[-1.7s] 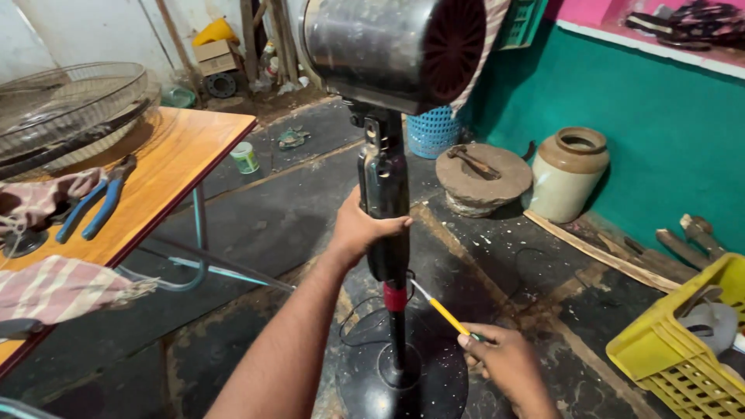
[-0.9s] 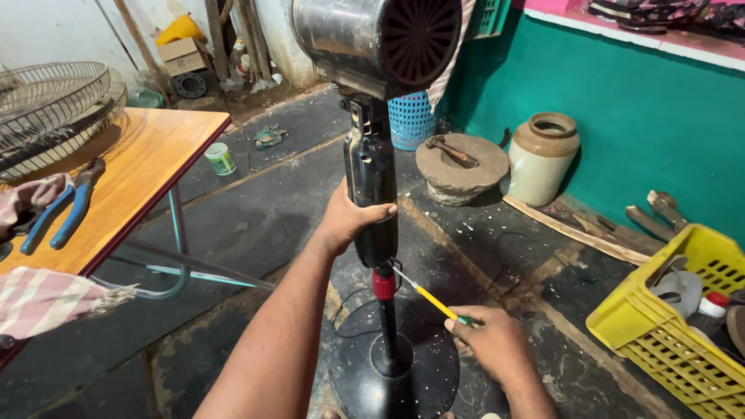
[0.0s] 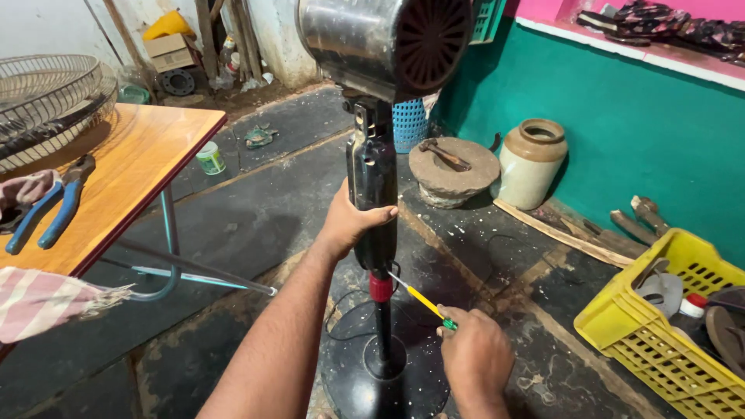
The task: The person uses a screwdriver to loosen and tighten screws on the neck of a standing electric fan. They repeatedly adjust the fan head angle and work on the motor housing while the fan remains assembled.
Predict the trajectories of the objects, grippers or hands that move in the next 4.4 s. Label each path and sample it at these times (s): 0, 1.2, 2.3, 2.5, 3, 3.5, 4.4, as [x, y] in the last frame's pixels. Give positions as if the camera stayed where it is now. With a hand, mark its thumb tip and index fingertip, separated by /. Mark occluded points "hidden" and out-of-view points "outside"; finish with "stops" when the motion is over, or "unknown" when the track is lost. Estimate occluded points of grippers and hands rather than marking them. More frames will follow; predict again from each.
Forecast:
yellow and green screwdriver: [430, 306] [429, 309] [421, 305] [414, 316] [419, 300] [413, 298] [425, 284]
right hand: [440, 330]/[443, 307] [437, 330]/[439, 311] [439, 336]/[436, 309] [422, 347]/[423, 319] [424, 318]/[430, 307] [411, 310]/[420, 312] [438, 301]/[439, 290]

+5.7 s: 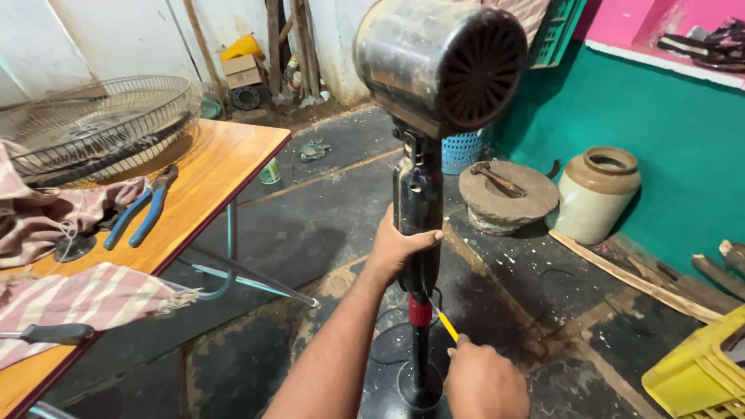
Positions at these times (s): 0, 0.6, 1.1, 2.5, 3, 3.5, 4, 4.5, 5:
yellow and green screwdriver: [451, 329] [449, 329] [453, 322] [458, 334] [463, 331] [469, 333] [470, 334] [461, 329] [479, 337]
right hand: [454, 351]/[463, 348] [450, 345]/[460, 338] [454, 338]/[464, 328] [462, 357]/[471, 342] [468, 347]/[474, 337] [481, 348]/[479, 344] [484, 349]/[481, 341] [468, 357]/[473, 339] [498, 351]/[487, 349]

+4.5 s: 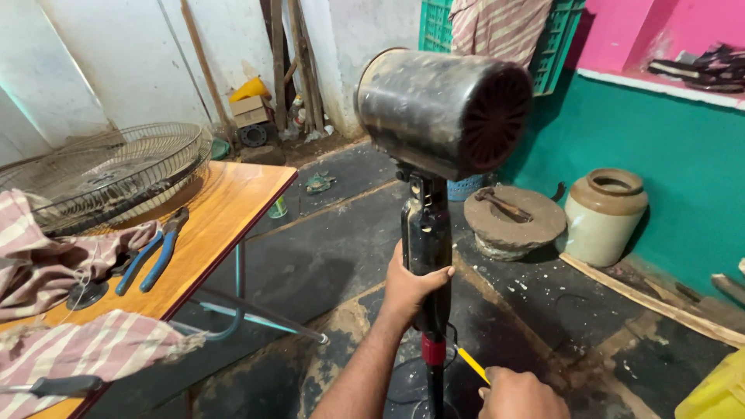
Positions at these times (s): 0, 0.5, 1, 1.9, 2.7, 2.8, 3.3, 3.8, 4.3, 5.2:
yellow and green screwdriver: [476, 368] [496, 375] [481, 370] [480, 366] [491, 385] [485, 383] [500, 352] [481, 381] [498, 351] [496, 373]
right hand: [485, 399]/[489, 379] [516, 390]/[505, 389] [490, 393]/[497, 381] [496, 396]/[499, 387] [508, 396]/[501, 393] [498, 401]/[498, 397] [519, 354]/[518, 354] [494, 406]/[499, 398] [512, 362]/[513, 358] [505, 386]/[506, 385]

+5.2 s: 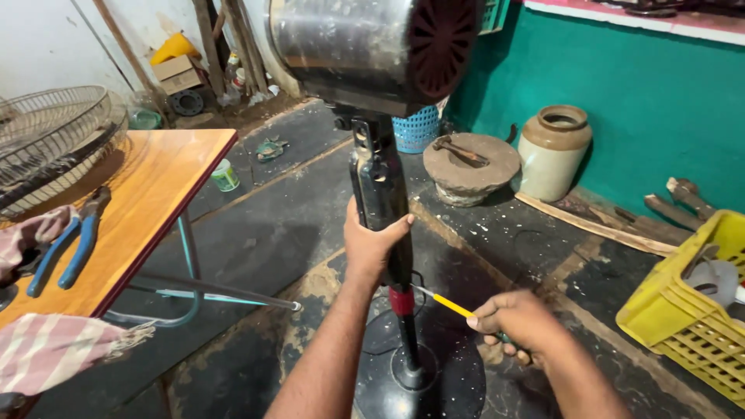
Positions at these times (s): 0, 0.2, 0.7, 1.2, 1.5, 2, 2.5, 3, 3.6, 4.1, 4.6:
yellow and green screwdriver: [461, 311] [460, 326] [457, 324] [500, 304] [428, 291] [12, 360] outside outside outside outside outside
small black screw knob: hidden hidden hidden hidden outside outside outside outside outside outside [394, 316]
left hand: [411, 218]/[379, 192] [411, 218]/[379, 193] [409, 218]/[376, 194] [412, 222]/[364, 199] [402, 285]/[402, 306] [12, 369]/[29, 375] outside outside outside outside outside
right hand: [470, 322]/[471, 320] [471, 337]/[471, 335] [465, 336]/[468, 338] [507, 322]/[518, 314] [430, 337]/[440, 309] outside/[201, 410] outside outside outside outside [366, 331]/[372, 315]

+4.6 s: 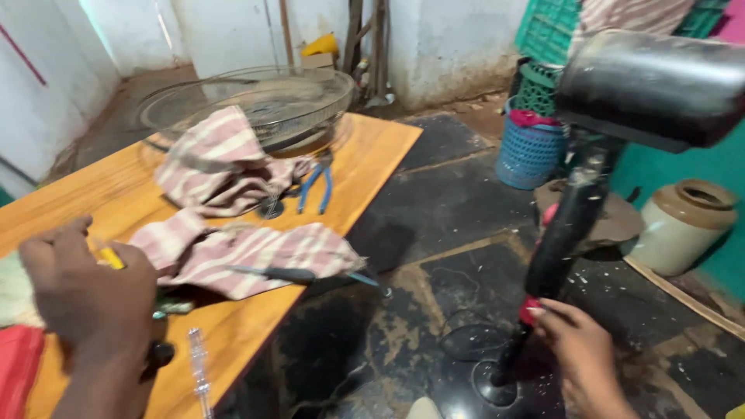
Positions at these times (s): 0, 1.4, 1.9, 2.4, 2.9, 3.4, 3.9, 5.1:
left hand: [128, 249]/[102, 234] [610, 237]/[566, 209] stops
right hand: [541, 317]/[541, 307] [562, 305]/[569, 296] [563, 303]/[568, 294] [568, 297]/[560, 299] [567, 299]/[565, 298] [567, 298]/[555, 306] [560, 303]/[567, 297] [566, 299]/[561, 298]

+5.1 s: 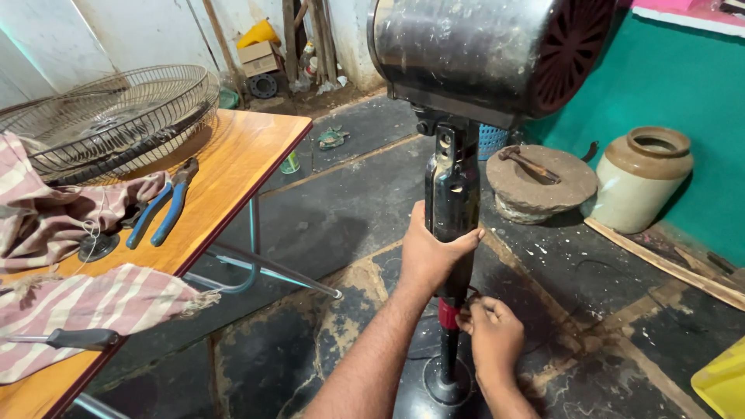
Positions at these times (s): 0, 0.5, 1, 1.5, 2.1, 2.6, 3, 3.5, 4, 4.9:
small black screw knob: [478, 308] [474, 303] [479, 305] [481, 308] [479, 304] [476, 302] [481, 305] [470, 309] [467, 313] [463, 308]
right hand: [474, 301]/[472, 299] [471, 301]/[472, 298] [475, 311]/[479, 298] [476, 304]/[473, 297] [472, 302]/[473, 298] [471, 299]/[469, 299] [471, 302]/[474, 297] [458, 308]/[463, 301] [448, 308]/[453, 303] [446, 309]/[451, 306]

